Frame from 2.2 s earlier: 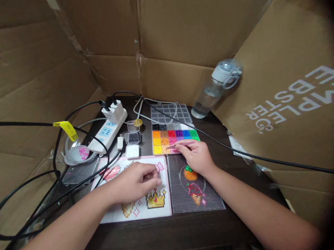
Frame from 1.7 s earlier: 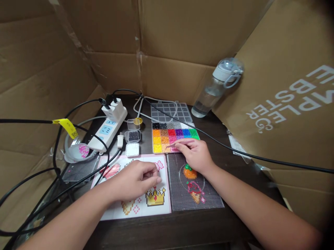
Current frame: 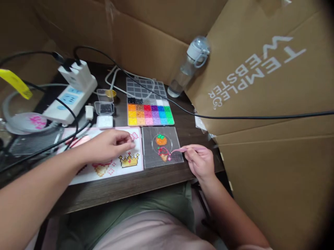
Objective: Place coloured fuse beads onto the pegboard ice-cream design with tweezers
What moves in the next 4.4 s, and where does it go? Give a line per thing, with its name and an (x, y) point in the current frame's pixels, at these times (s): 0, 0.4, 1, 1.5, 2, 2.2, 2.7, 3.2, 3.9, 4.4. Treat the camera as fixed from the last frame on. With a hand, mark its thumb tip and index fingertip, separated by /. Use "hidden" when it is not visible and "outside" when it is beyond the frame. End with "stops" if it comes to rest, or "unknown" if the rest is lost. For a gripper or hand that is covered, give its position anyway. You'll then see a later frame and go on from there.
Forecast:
pink tweezers: (183, 149) (180, 151) (180, 151) (180, 151) (191, 146) (193, 142) (188, 123) (163, 108) (158, 111) (158, 112)
right hand: (187, 147)/(182, 149) (180, 150)/(175, 152) (180, 150)/(175, 152) (179, 150)/(175, 152) (193, 144)/(191, 144) (197, 142)/(197, 141) (191, 123)/(187, 124) (156, 109)/(155, 112) (154, 111)/(151, 113) (153, 111)/(151, 114)

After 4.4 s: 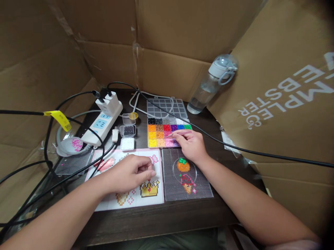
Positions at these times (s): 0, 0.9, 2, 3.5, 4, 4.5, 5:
pink tweezers: (178, 134) (208, 170) (208, 183) (211, 161) (177, 135) stops
right hand: (174, 134)/(171, 136) (211, 168)/(208, 171) (209, 182)/(203, 182) (213, 161)/(205, 160) (171, 134)/(169, 137) stops

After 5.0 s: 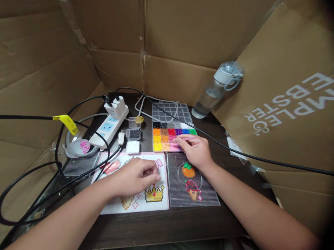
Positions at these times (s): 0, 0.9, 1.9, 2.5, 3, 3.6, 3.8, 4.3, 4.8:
pink tweezers: (181, 141) (212, 191) (213, 191) (213, 191) (213, 191) (212, 191) (213, 191) (213, 190) (201, 142)
right hand: (177, 138)/(173, 140) (212, 191)/(207, 189) (212, 191)/(208, 191) (211, 190)/(207, 190) (211, 190)/(206, 190) (212, 190)/(206, 189) (212, 191)/(207, 190) (214, 191)/(208, 190) (193, 142)/(189, 144)

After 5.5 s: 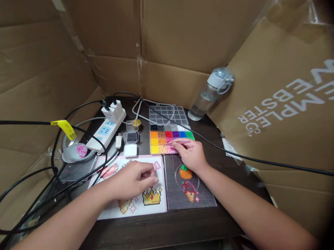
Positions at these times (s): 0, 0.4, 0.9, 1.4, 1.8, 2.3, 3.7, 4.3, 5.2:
pink tweezers: (177, 143) (177, 143) (179, 143) (207, 172) (211, 192) (209, 193) (213, 172) (211, 190) (211, 193)
right hand: (173, 142)/(170, 144) (173, 142)/(170, 143) (174, 141)/(172, 144) (209, 170)/(206, 171) (210, 192)/(207, 192) (208, 192)/(204, 192) (213, 173)/(206, 171) (211, 188)/(205, 191) (209, 190)/(203, 192)

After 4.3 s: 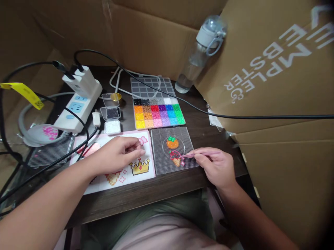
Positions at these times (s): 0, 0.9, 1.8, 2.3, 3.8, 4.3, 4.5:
pink tweezers: (194, 154) (194, 157) (162, 116) (161, 118) (195, 156) stops
right hand: (194, 153)/(189, 155) (192, 154)/(187, 157) (160, 114)/(157, 118) (158, 115)/(156, 119) (195, 156)/(191, 159) (193, 154)/(190, 156) (192, 154)/(188, 157)

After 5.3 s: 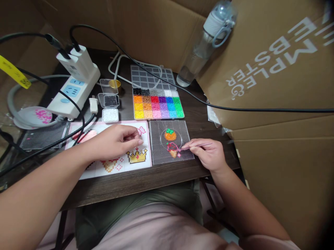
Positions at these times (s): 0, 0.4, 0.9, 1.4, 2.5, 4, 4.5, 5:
left hand: (141, 143)/(132, 147) (141, 142)/(133, 147) (141, 143)/(132, 147) (141, 142)/(131, 147) (141, 143)/(133, 147) (127, 110)/(109, 124) (131, 115)/(114, 128) (132, 117)/(114, 129)
right hand: (189, 146)/(185, 148) (189, 147)/(185, 149) (190, 146)/(186, 147) (189, 145)/(186, 147) (190, 144)/(188, 144) (191, 142)/(189, 142) (190, 144)/(187, 144) (187, 143)/(184, 144)

